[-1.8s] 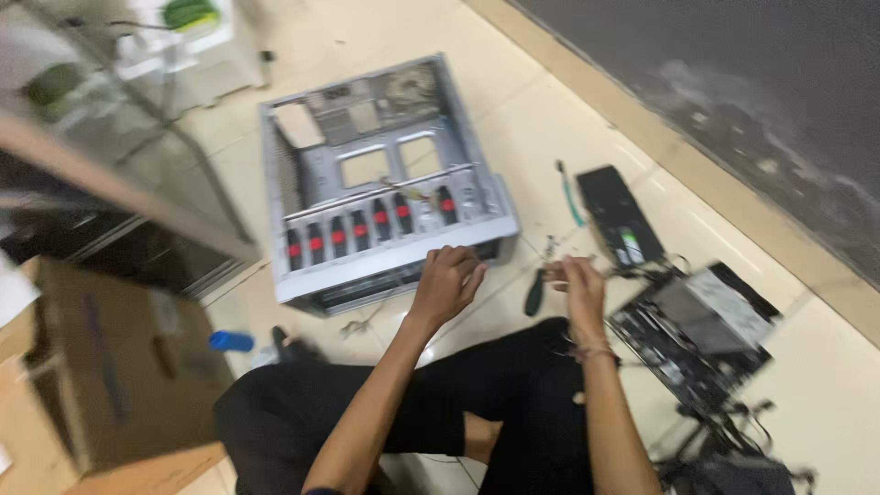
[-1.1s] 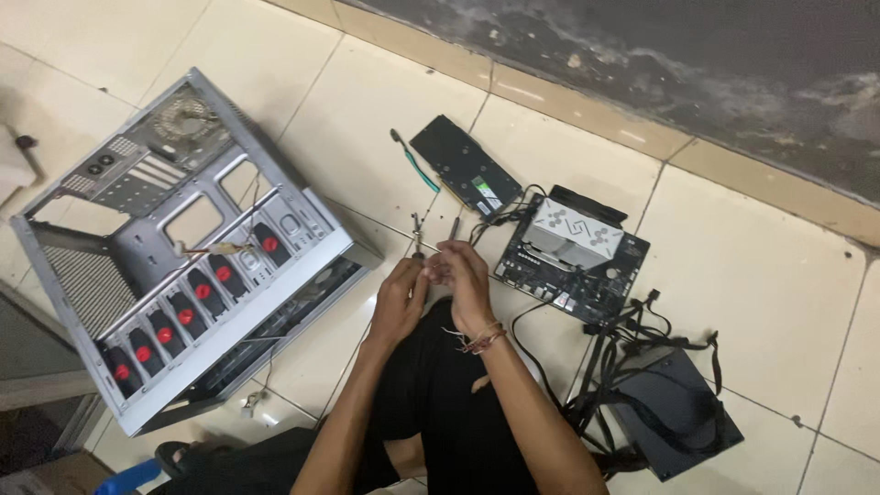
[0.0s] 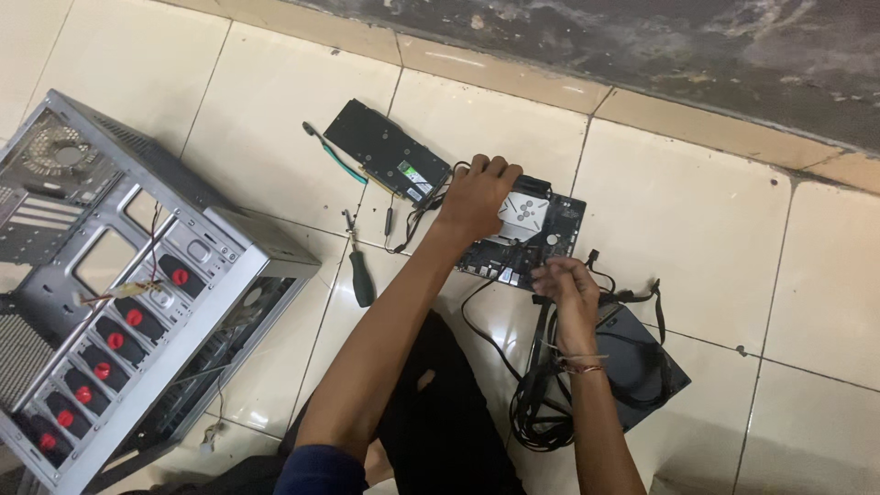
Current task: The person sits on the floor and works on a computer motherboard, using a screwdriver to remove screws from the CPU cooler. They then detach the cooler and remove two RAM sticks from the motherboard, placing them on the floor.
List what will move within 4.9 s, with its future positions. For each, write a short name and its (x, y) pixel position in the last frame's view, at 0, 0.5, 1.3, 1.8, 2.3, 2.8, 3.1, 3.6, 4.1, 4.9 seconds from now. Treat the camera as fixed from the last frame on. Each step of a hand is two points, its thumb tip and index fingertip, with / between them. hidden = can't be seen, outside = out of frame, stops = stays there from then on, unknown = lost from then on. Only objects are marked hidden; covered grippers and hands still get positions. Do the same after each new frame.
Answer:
black motherboard with silver CPU cooler: (520, 234) (508, 236) (487, 241) (473, 245) (451, 237) (437, 276) (433, 328) (419, 364) (432, 335) (458, 312)
thin black fan cable with connectors: (417, 220) (417, 220) (417, 220) (417, 220) (417, 220) (417, 220) (417, 220) (417, 220) (417, 220) (447, 211)
black power supply cable bundle: (547, 364) (544, 357) (535, 362) (525, 381) (535, 357) (558, 336) stops
left hand: (492, 218)/(515, 174) (480, 232)/(503, 187) (442, 224)/(483, 173) (428, 228)/(467, 183) (384, 222)/(442, 150) (339, 283)/(411, 211) (345, 323)/(410, 258) (292, 411)/(313, 364) (297, 271)/(322, 266) (389, 208)/(404, 173)
right hand: (557, 266)/(546, 261) (570, 264)/(560, 256) (533, 267)/(544, 268) (526, 367)/(535, 385) (551, 289)/(536, 261) (495, 284)/(473, 268) (492, 342)/(479, 330) (492, 402)/(462, 395) (470, 387)/(469, 378) (491, 389)/(491, 367)

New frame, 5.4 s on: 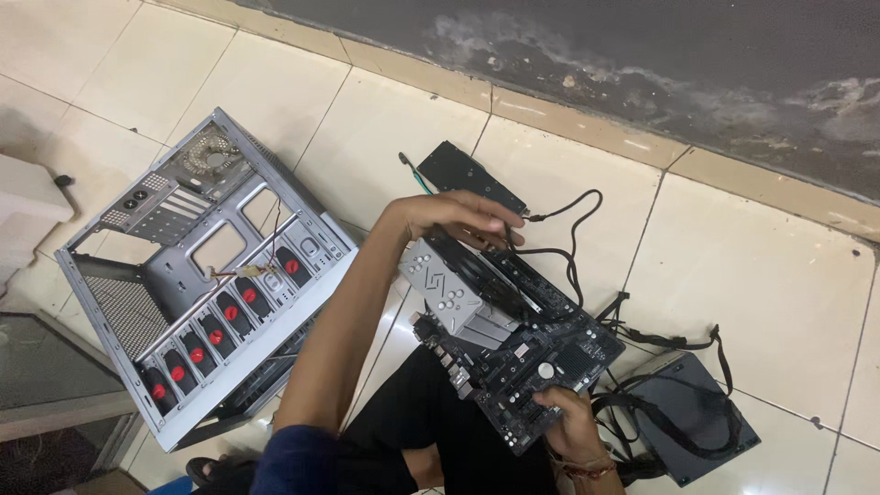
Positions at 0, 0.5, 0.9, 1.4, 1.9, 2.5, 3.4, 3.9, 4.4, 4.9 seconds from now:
black motherboard with silver CPU cooler: (509, 338) (506, 340) (489, 344) (493, 346) (491, 362) (334, 457) outside (373, 430) (387, 382) (397, 375)
thin black fan cable with connectors: (555, 234) (568, 248) (556, 252) (443, 364) stops
left hand: (502, 229)/(524, 229) (508, 274)/(510, 262) (518, 279)/(527, 260) (471, 215)/(485, 197) (401, 240)/(429, 257) outside/(207, 431) outside (300, 420)/(314, 398) (348, 373)/(351, 363) (373, 374)/(366, 371)
right hand: (555, 412)/(538, 398) (514, 407)/(526, 395) (511, 397)/(521, 360) (517, 408)/(520, 399) (544, 429)/(547, 424) (422, 437)/(408, 417) outside (432, 419)/(415, 411) (401, 401)/(422, 387) (408, 383)/(434, 372)

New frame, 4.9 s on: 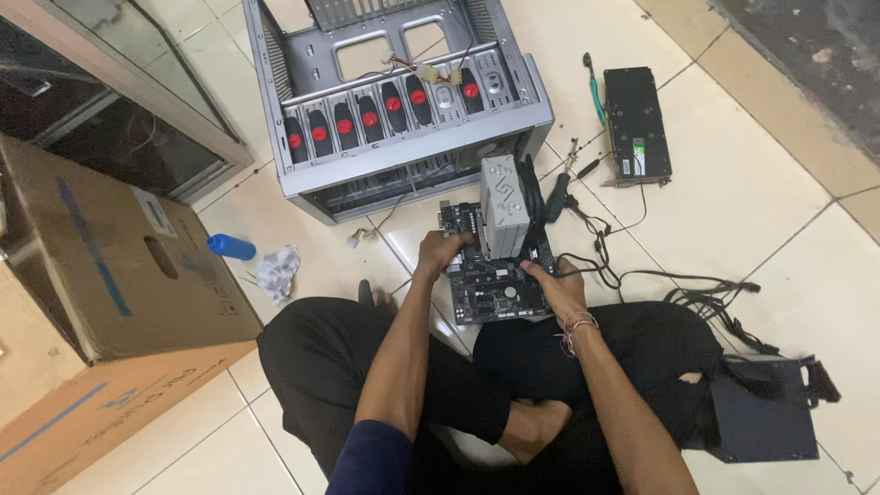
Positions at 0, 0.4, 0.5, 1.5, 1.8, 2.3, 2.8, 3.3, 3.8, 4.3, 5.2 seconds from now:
black motherboard with silver CPU cooler: (498, 253) (501, 264) (502, 260) (516, 246) stops
thin black fan cable with connectors: (600, 241) (600, 241) (600, 241) (618, 244) (618, 231) (591, 283) (607, 268) (603, 267) (619, 257) (612, 253) (679, 239)
left hand: (477, 241)/(457, 240) (472, 245)/(454, 245) (467, 243)/(443, 238) (593, 287)/(590, 289) (606, 272)/(600, 259) (615, 270)/(610, 273) (593, 304)/(600, 302) (587, 312)/(576, 313) (594, 310)/(581, 305) (602, 273)/(605, 255) (591, 266)/(597, 251)
right hand: (518, 261)/(536, 267) (532, 266)/(552, 273) (533, 268)/(554, 274) (595, 249)/(629, 242) (605, 249)/(634, 240) (570, 312)/(575, 305) (605, 261)/(609, 272) (726, 232)/(704, 220) (636, 223)/(622, 238) (628, 244)/(632, 227) (569, 204)/(583, 199)

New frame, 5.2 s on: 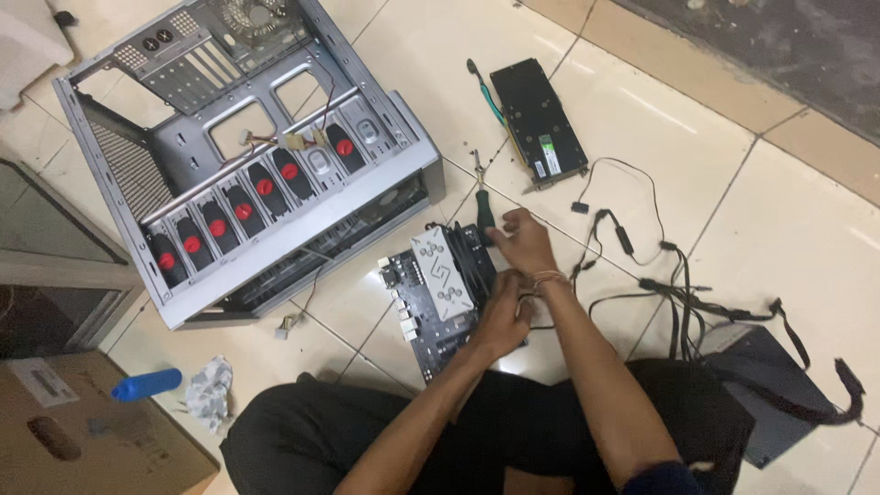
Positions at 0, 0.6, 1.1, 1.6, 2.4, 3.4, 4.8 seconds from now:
green-handled screwdriver: (484, 209) (514, 234) (533, 244) (528, 233) (536, 230) stops
left hand: (527, 295)/(530, 275) (523, 290)/(528, 266) (520, 226)/(500, 220) (517, 203)/(498, 202) (493, 207)/(494, 204) (505, 185)/(493, 170) (493, 192)/(489, 177)
right hand: (491, 229)/(505, 217) (516, 260)/(525, 253) (547, 279)/(546, 261) (530, 272)/(541, 253) (536, 267)/(542, 244) stops

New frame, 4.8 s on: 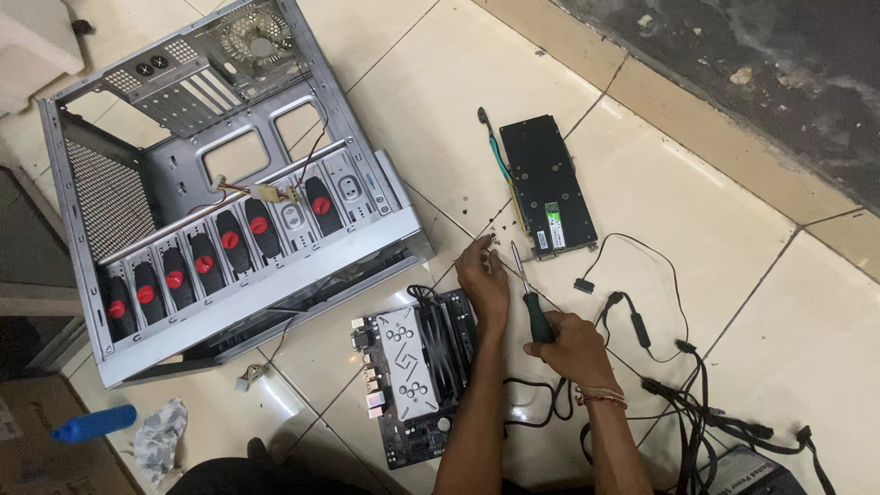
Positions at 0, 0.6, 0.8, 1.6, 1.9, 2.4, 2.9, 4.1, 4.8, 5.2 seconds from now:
green-handled screwdriver: (533, 307) (534, 308) (533, 309) (534, 303) (552, 299) (547, 300) (546, 300) (548, 318) (560, 446) (529, 488)
black graphics card: (547, 184) (547, 184) (547, 184) (547, 184) (556, 183) (574, 196) stops
left hand: (491, 254)/(488, 238) (497, 246)/(493, 236) (493, 247)/(481, 235) (476, 224)/(480, 199) (490, 231)/(501, 210) (499, 232)/(512, 204) (494, 238)/(507, 208) (513, 260)/(528, 268) (505, 429)/(518, 420) (408, 435)/(397, 408)
right hand: (527, 346)/(539, 320) (526, 350)/(541, 321) (527, 348)/(541, 320) (532, 338)/(543, 312) (539, 327)/(548, 317) (539, 324)/(550, 315) (538, 330)/(553, 313) (547, 361)/(551, 355) (563, 445)/(559, 468) outside/(537, 478)

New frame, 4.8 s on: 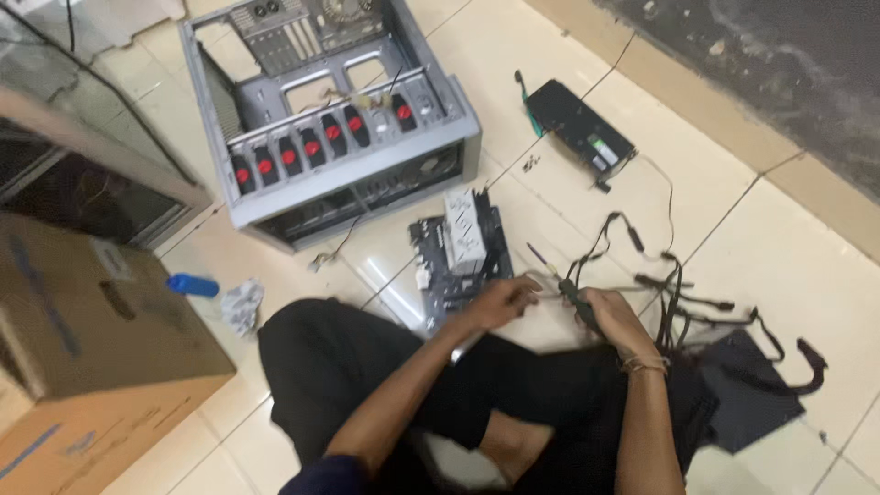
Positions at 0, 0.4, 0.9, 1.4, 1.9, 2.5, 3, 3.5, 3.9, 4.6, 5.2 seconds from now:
black motherboard with silver CPU cooler: (462, 261) (465, 263) (475, 265) (483, 261) (491, 257) (499, 261) stops
green-handled screwdriver: (575, 296) (552, 321) (550, 315) (573, 304) (583, 308) (596, 308) (601, 305) (596, 307) (585, 307) (547, 305) (541, 315)
left hand: (530, 297)/(540, 292) (445, 320)/(435, 301) (457, 314)/(450, 296) (465, 306)/(452, 284) (488, 304)/(472, 288) (502, 318)/(492, 293) (500, 313)/(495, 288) (505, 321)/(502, 310) (507, 323)/(507, 318) (442, 298)/(446, 290) (435, 290)/(436, 283)
right hand: (578, 292)/(573, 314) (555, 334)/(557, 318) (553, 330)/(561, 307) (566, 304)/(582, 293) (570, 304)/(584, 294) (584, 297)/(600, 302) (590, 294)/(605, 301) (583, 295)/(599, 300) (569, 297)/(584, 299) (529, 299)/(542, 292) (531, 312)/(544, 303)

